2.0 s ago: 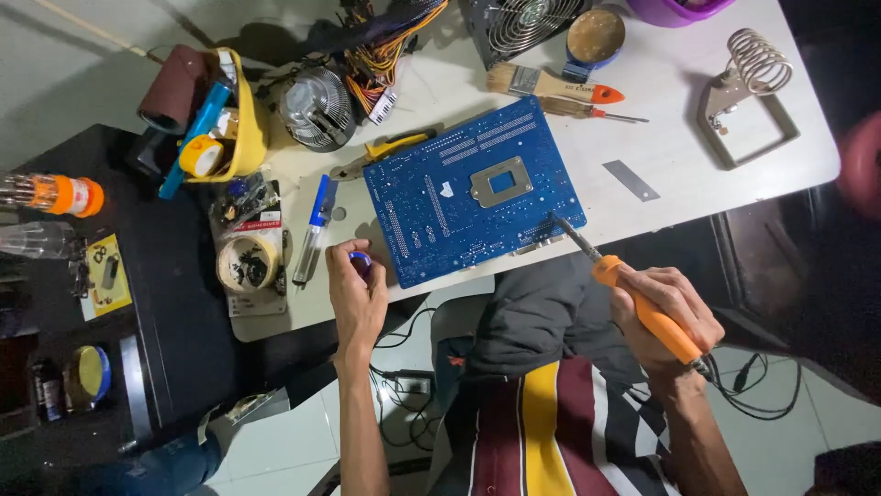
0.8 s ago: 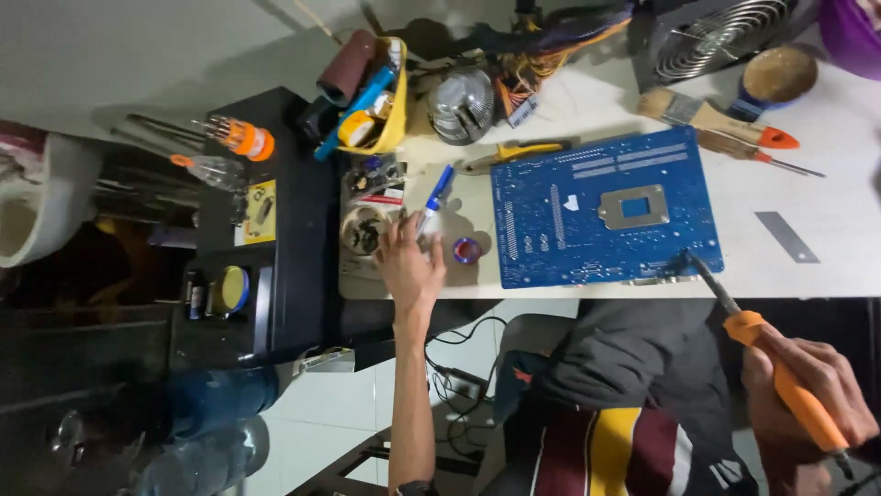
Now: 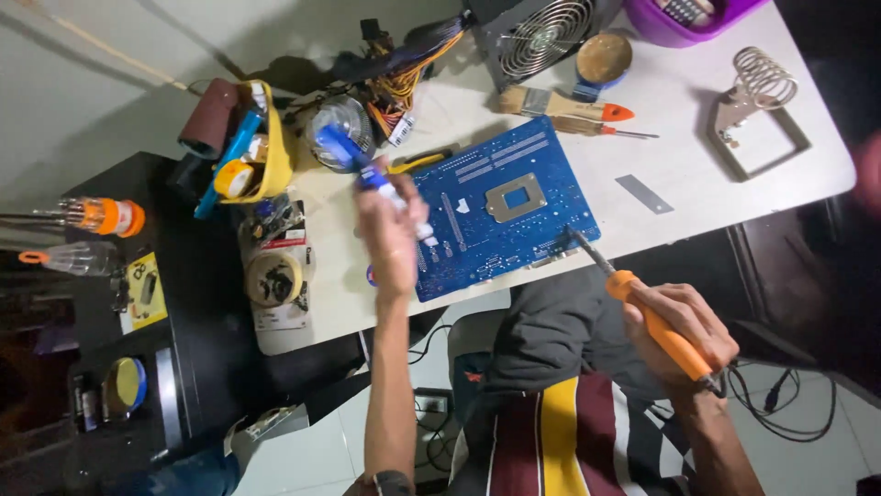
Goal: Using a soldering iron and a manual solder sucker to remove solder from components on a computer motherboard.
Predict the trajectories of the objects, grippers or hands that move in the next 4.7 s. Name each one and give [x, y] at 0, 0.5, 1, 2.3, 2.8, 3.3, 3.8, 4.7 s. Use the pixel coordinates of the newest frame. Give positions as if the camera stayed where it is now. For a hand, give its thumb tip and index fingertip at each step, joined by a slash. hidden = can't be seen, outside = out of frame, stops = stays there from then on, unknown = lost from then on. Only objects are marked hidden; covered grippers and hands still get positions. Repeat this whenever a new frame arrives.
orange soldering iron: [650, 316] [644, 317] [645, 314] [655, 316] [669, 307] [681, 308] [665, 308] [667, 294]
blue and silver solder sucker: [377, 182] [525, 137] [548, 143] [532, 141] [328, 232] [285, 267] [290, 253] [336, 238]
left hand: [381, 192]/[387, 162] [526, 142]/[549, 122] [548, 148]/[572, 131] [520, 145]/[556, 141] [258, 246]/[339, 251] [234, 267]/[291, 285] [275, 248]/[301, 265] [345, 233]/[327, 215]
right hand: [627, 299]/[638, 288] [621, 306]/[629, 294] [623, 305]/[630, 293] [636, 308]/[647, 293] [649, 301]/[660, 286] [672, 297]/[672, 286] [649, 298]/[655, 284] [658, 284]/[653, 270]

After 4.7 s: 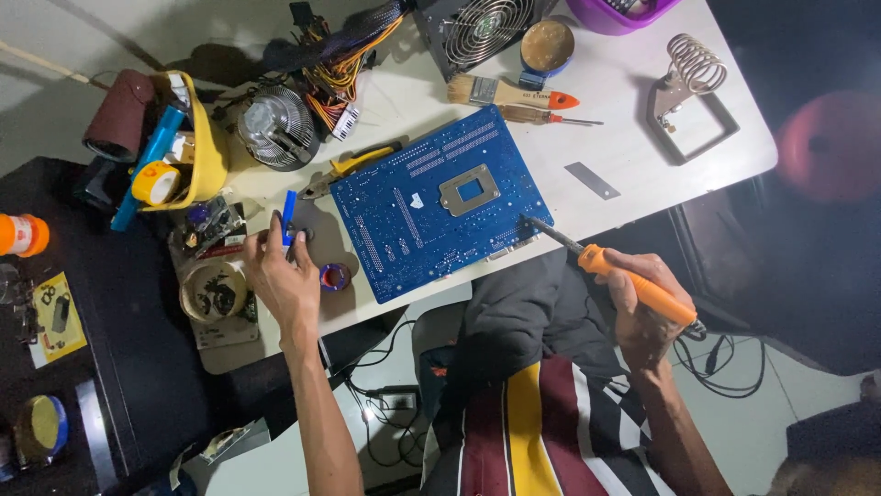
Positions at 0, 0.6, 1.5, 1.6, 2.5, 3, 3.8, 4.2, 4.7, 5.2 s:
orange soldering iron: [625, 277] [636, 272] [633, 270] [630, 270] [629, 277] [670, 277] [756, 135] [746, 119] [763, 142] [748, 121]
left hand: [296, 234]/[275, 216] [300, 234]/[278, 218] [299, 236]/[283, 222] [301, 237]/[283, 223] [299, 251]/[266, 234] [517, 302]/[518, 279] [469, 275]/[487, 259] [471, 277]/[492, 266] [471, 300]/[492, 302] [392, 275]/[387, 258]
right hand: [617, 267]/[611, 254] [634, 256]/[619, 246] [633, 252]/[617, 244] [630, 252]/[614, 243] [612, 270]/[610, 262] [672, 272]/[658, 255] [755, 155]/[764, 138] [726, 96]/[721, 91] [729, 127]/[787, 98] [569, 138]/[577, 110]

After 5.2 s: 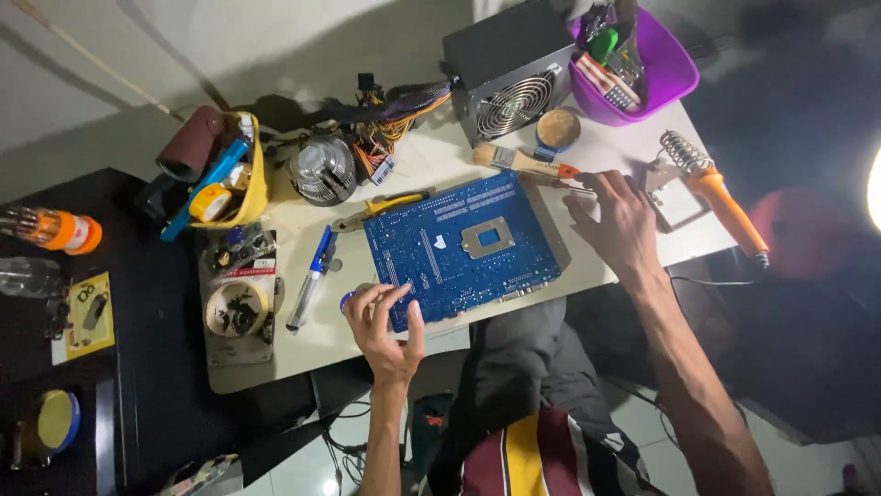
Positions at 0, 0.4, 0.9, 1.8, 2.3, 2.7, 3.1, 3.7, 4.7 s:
small screwdriver with amber handle: [556, 183] [558, 179] [598, 216] [591, 293] [597, 293] [601, 293] [608, 296] [610, 314] hidden
left hand: [413, 301]/[410, 285] [424, 299]/[411, 275] [455, 315]/[417, 267] [426, 290]/[386, 255] [425, 291]/[383, 255] [419, 289]/[380, 254] [409, 271]/[377, 253] [413, 277]/[382, 255] [407, 295]/[376, 272]
right hand: [571, 201]/[579, 180] [559, 188]/[564, 187] [566, 234]/[577, 223] [554, 282]/[558, 279] [561, 278]/[564, 276] [561, 281]/[570, 278] [571, 291]/[580, 281] [565, 302]/[573, 301] [806, 380]/[753, 357]

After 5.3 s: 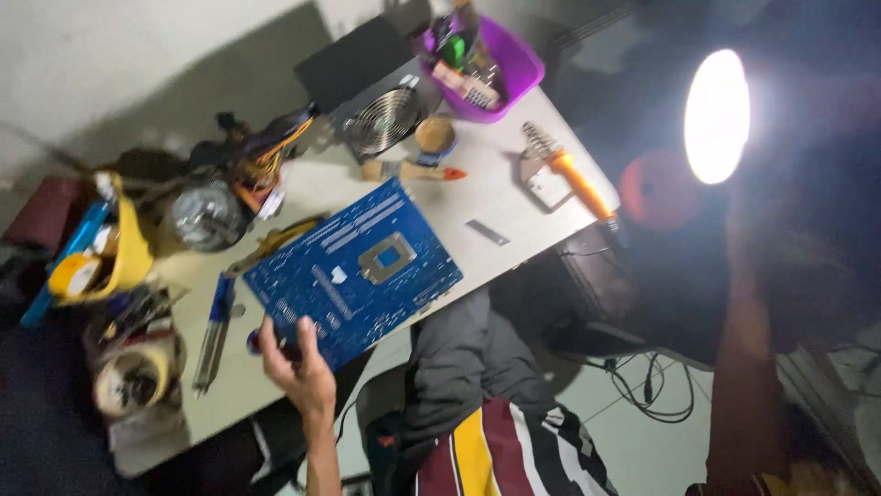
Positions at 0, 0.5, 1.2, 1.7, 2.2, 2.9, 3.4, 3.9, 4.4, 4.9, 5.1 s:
blue computer motherboard: [354, 271] [346, 264] [346, 258] [345, 257] [344, 253] stops
small screwdriver with amber handle: hidden hidden [504, 295] [472, 293] [464, 288] [463, 284] [466, 279] [462, 279] stops
left hand: [303, 320]/[273, 308] [298, 319]/[268, 301] [308, 314]/[263, 304] [306, 312]/[263, 302] [306, 308]/[265, 299] [305, 303]/[268, 295] [300, 299]/[263, 293] [300, 299]/[265, 293] [300, 296]/[263, 291] [316, 277]/[272, 292] [312, 277]/[264, 291]

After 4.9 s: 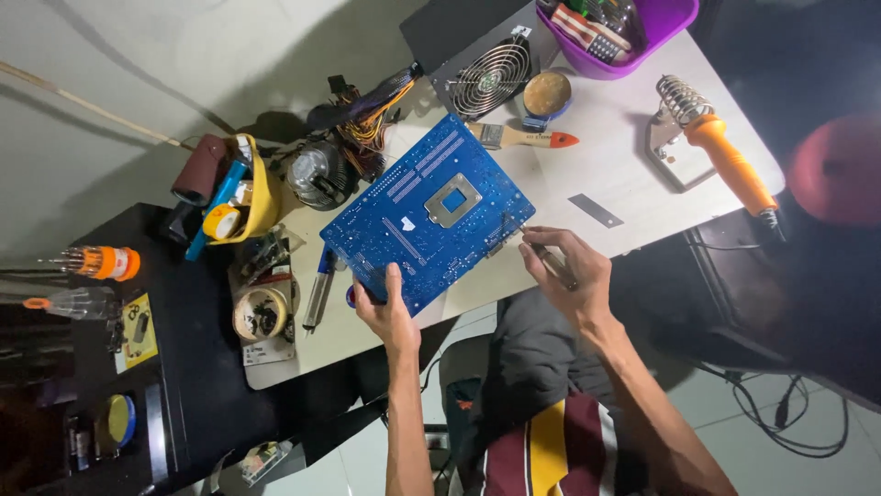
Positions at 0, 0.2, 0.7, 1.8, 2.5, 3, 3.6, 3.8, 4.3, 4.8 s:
small screwdriver with amber handle: [548, 258] [549, 254] [547, 254] [545, 252] [548, 251] [553, 250] [556, 252] [564, 249] [560, 250] [557, 242]
right hand: [515, 249]/[519, 239] [515, 239]/[518, 233] [519, 240]/[519, 235] [520, 241]/[517, 236] [520, 237]/[522, 233] [521, 234]/[525, 228] [528, 233]/[533, 227] [535, 227]/[538, 222] [531, 231]/[535, 224] [524, 228]/[527, 221]

